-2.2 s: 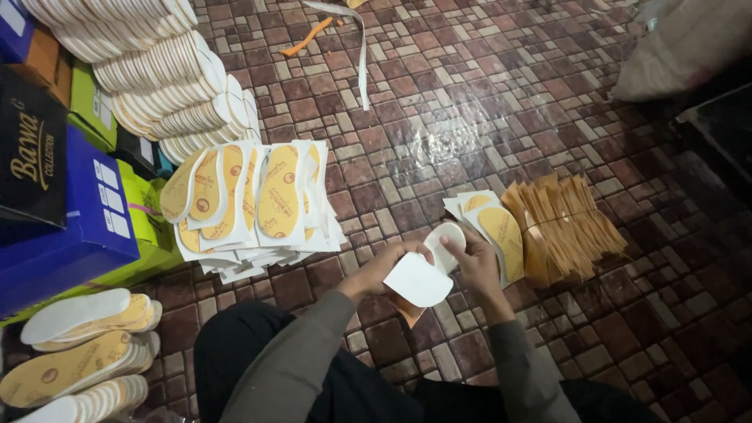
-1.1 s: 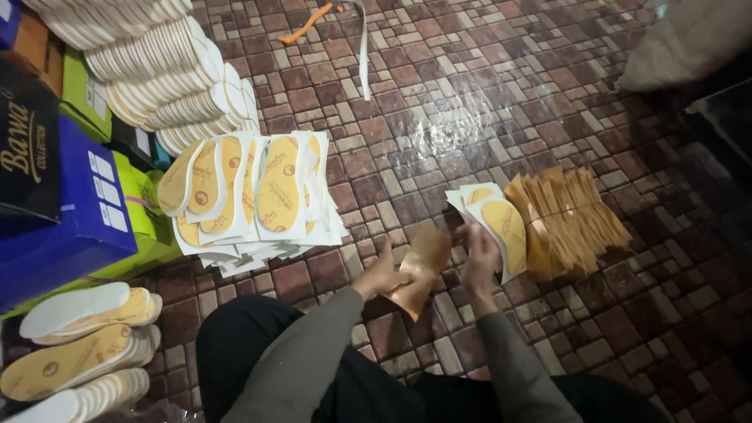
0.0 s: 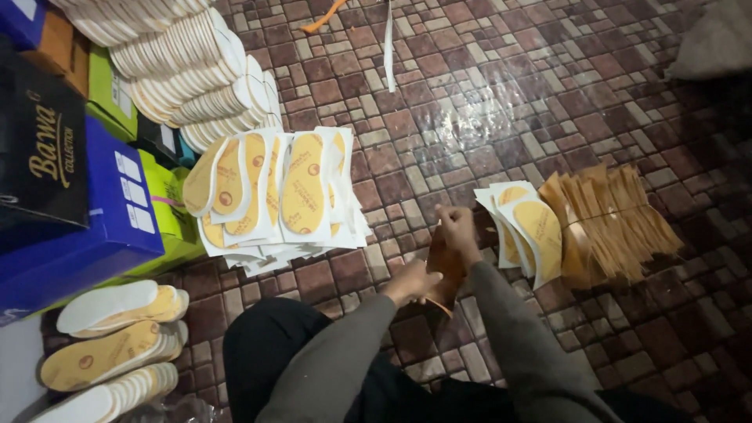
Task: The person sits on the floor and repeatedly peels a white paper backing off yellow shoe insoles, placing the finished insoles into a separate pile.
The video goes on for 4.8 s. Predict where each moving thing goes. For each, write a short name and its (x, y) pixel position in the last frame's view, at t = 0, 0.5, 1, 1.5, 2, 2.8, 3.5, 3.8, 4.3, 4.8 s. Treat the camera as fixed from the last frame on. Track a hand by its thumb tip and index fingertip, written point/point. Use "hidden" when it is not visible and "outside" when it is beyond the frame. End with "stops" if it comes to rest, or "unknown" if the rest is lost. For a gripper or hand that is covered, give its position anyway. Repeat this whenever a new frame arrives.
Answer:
yellow insole with copper-and-white sheet: (445, 266) (446, 263) (452, 227) (454, 212) (456, 217) (467, 252) (472, 250) (472, 243) (475, 252) (480, 253)
left hand: (442, 277)/(429, 281) (439, 267)/(433, 264) (443, 202)/(389, 158) (444, 213)/(444, 209) (454, 219)/(451, 216) (469, 244)/(461, 173) (467, 252)/(471, 243) (469, 243)/(474, 238) (474, 254)/(476, 248) (471, 256)/(476, 249)
right hand: (436, 206)/(445, 227) (455, 223)/(463, 225) (478, 231)/(485, 223) (472, 240)/(473, 233) (476, 243)/(471, 239) (486, 247)/(476, 239) (495, 218)/(508, 213) (502, 219)/(522, 189) (499, 228)/(501, 193) (505, 235)/(502, 205)

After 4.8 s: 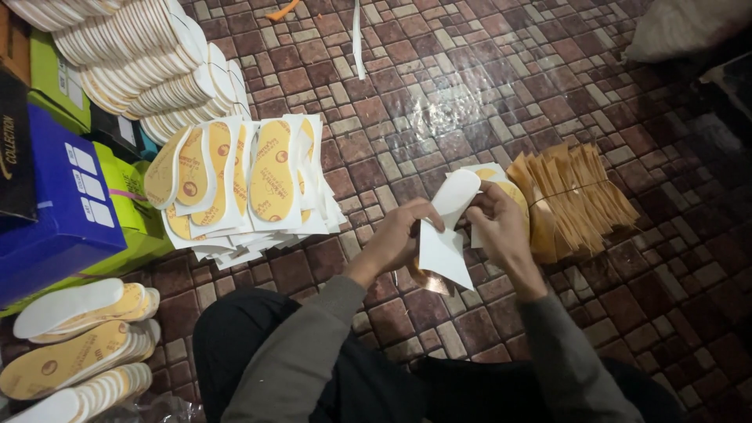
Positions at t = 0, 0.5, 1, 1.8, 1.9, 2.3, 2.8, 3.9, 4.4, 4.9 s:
yellow insole with copper-and-white sheet: (447, 231) (447, 231) (447, 220) (460, 230) (461, 231) (459, 227) (434, 214) (447, 228) (433, 229) (437, 226)
left hand: (438, 235)/(443, 228) (436, 236)/(442, 228) (427, 226)/(443, 219) (431, 236)/(454, 224) (429, 236)/(454, 224) (423, 239)/(451, 225) (428, 208)/(430, 197) (429, 225)/(447, 225) (423, 224)/(435, 213) (430, 225)/(426, 181)
right hand: (470, 213)/(467, 184) (459, 209)/(469, 177) (463, 197)/(466, 189) (461, 203)/(466, 201) (459, 204)/(466, 202) (470, 202)/(471, 201) (507, 195)/(493, 199) (465, 204)/(468, 197) (488, 213)/(508, 169) (448, 229)/(446, 221)

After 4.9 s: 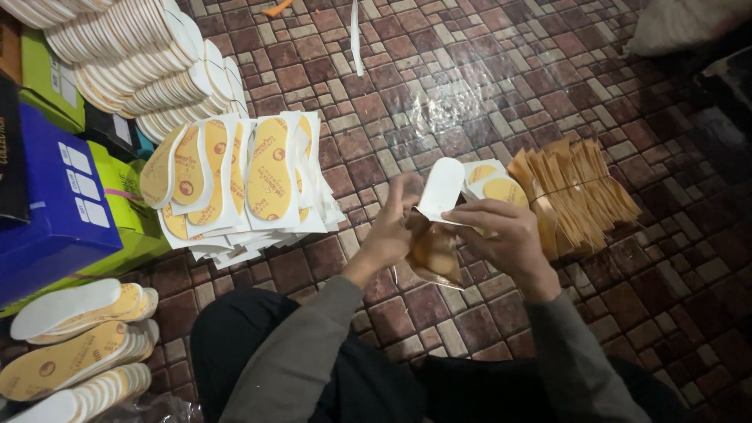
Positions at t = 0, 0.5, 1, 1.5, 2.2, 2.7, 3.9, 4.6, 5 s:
yellow insole with copper-and-white sheet: (436, 223) (442, 237) (419, 242) (412, 239) (410, 243) (398, 223) hidden (462, 214) (462, 214)
yellow insole with copper-and-white sheet: (269, 169) (269, 169) (269, 169) (269, 169) (269, 169) (269, 169) (438, 212) (428, 212) (433, 233)
left hand: (429, 222)/(425, 177) (434, 241)/(437, 205) (400, 251)/(387, 259) (402, 253)/(398, 248) (396, 254)/(393, 248) (398, 209)/(398, 209) (435, 230)/(426, 219) (416, 207)/(428, 186) (433, 247)/(441, 234)
right hand: (447, 226)/(445, 218) (466, 186)/(472, 177) (446, 211)/(452, 200) (413, 200)/(411, 213) (395, 214)/(400, 228) (430, 257)/(419, 226) (445, 208)/(467, 182) (421, 260)/(417, 254) (474, 179)/(528, 139)

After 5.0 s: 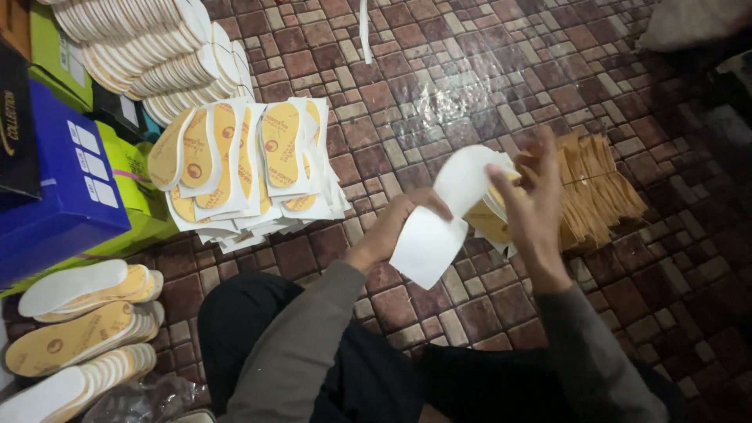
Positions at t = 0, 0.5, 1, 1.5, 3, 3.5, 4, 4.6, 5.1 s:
yellow insole with copper-and-white sheet: (443, 220) (442, 231) (441, 232) (447, 232) (426, 246) (428, 244) (422, 236) (454, 178) (422, 188)
left hand: (443, 233)/(451, 220) (450, 240)/(455, 224) (448, 229)/(449, 224) (460, 224)/(458, 231) (426, 245)/(412, 247) (417, 249)/(411, 251) (413, 230)/(402, 230) (442, 212)/(439, 170) (426, 188)/(427, 179)
right hand: (487, 165)/(544, 127) (465, 187)/(461, 168) (451, 196)/(459, 180) (473, 188)/(472, 164) (413, 196)/(419, 217) (405, 221)/(413, 239) (406, 188)/(410, 196) (468, 188)/(471, 184) (449, 199)/(452, 184)

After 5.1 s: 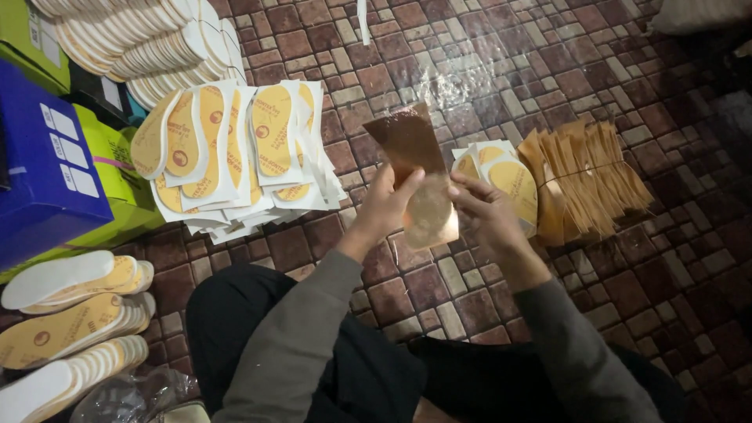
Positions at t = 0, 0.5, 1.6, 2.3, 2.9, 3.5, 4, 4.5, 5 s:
yellow insole with copper-and-white sheet: (418, 176) (439, 227) (441, 232) (413, 235) (405, 231) (402, 220) (496, 181) (501, 175) (501, 175)
left hand: (423, 177)/(423, 168) (444, 232)/(439, 228) (438, 236)/(450, 158) (391, 232)/(384, 226) (393, 229)/(382, 223) (383, 208)/(382, 211) (400, 190)/(402, 191) (399, 197)/(400, 196) (401, 185)/(411, 187)
right hand: (447, 189)/(449, 173) (453, 186)/(460, 150) (474, 184)/(471, 175) (429, 200)/(430, 194) (410, 176)/(417, 203) (390, 209)/(389, 206) (490, 179)/(523, 145) (251, 172)/(273, 133) (288, 169)/(301, 137)

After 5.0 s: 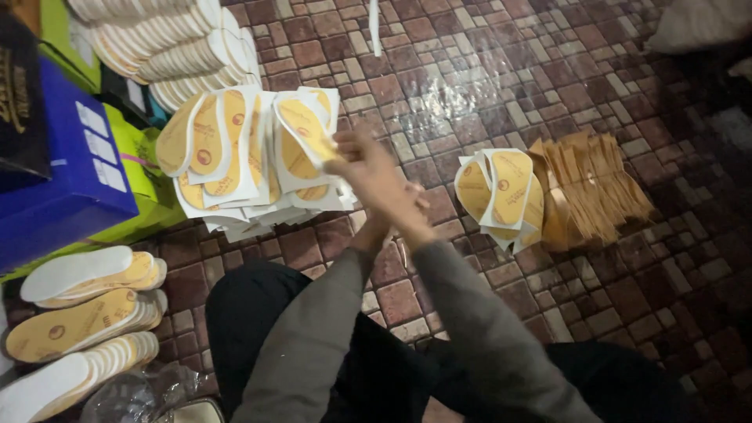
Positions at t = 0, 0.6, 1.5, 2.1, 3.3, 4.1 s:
yellow insole with copper-and-white sheet: (308, 135) (452, 217) (446, 226) (459, 234) (456, 232) (443, 235)
left hand: (417, 189)/(426, 192) (449, 230)/(446, 204) (464, 233)/(467, 188) (470, 246)/(481, 229) (457, 226)/(462, 222) (456, 224)/(452, 208)
right hand: (320, 169)/(331, 140) (496, 184)/(485, 175) (458, 218)/(458, 217) (486, 195)/(482, 187) (471, 190)/(469, 167) (453, 215)/(447, 193)

